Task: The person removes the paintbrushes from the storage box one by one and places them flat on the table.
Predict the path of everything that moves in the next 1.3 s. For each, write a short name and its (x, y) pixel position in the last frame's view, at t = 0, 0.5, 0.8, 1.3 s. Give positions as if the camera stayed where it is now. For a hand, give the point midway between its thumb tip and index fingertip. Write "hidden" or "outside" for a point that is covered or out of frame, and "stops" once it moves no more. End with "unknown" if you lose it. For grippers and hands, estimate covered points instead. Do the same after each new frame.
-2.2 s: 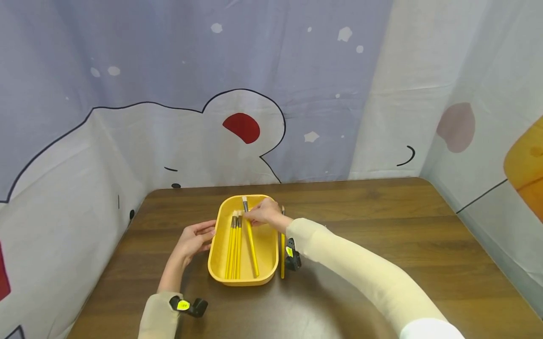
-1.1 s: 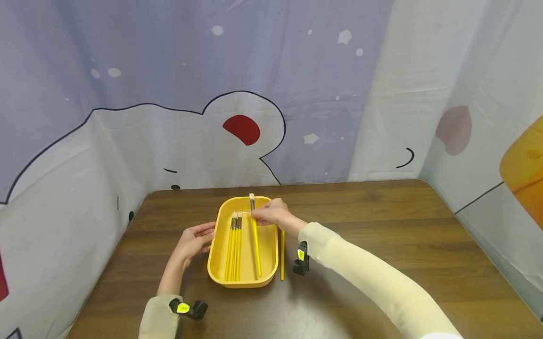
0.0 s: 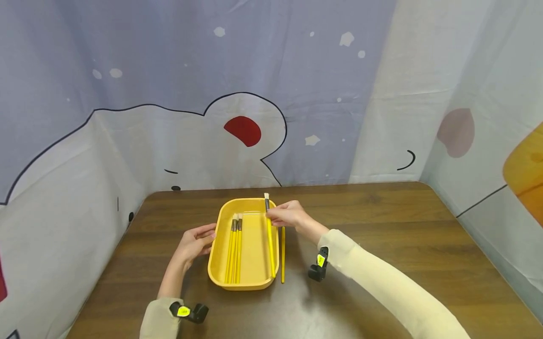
yellow flat paintbrush with white bristles: hidden (277, 234) (282, 233) (288, 236)

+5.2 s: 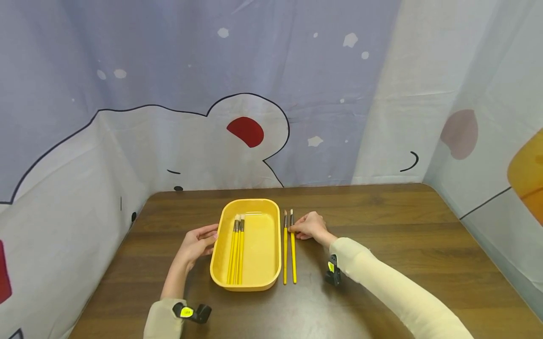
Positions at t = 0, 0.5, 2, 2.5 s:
right hand: (288, 228) (288, 228) (288, 217) (285, 214)

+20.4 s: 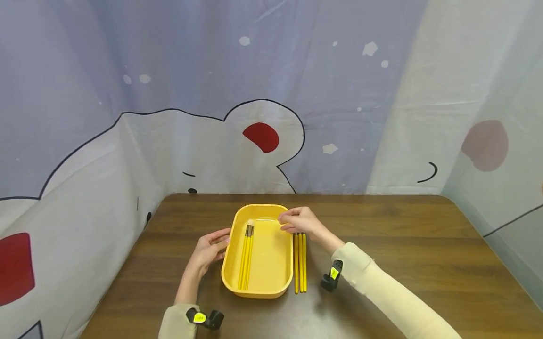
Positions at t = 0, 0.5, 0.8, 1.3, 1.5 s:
right hand: (277, 218) (266, 222) (261, 224) (256, 226) (254, 225)

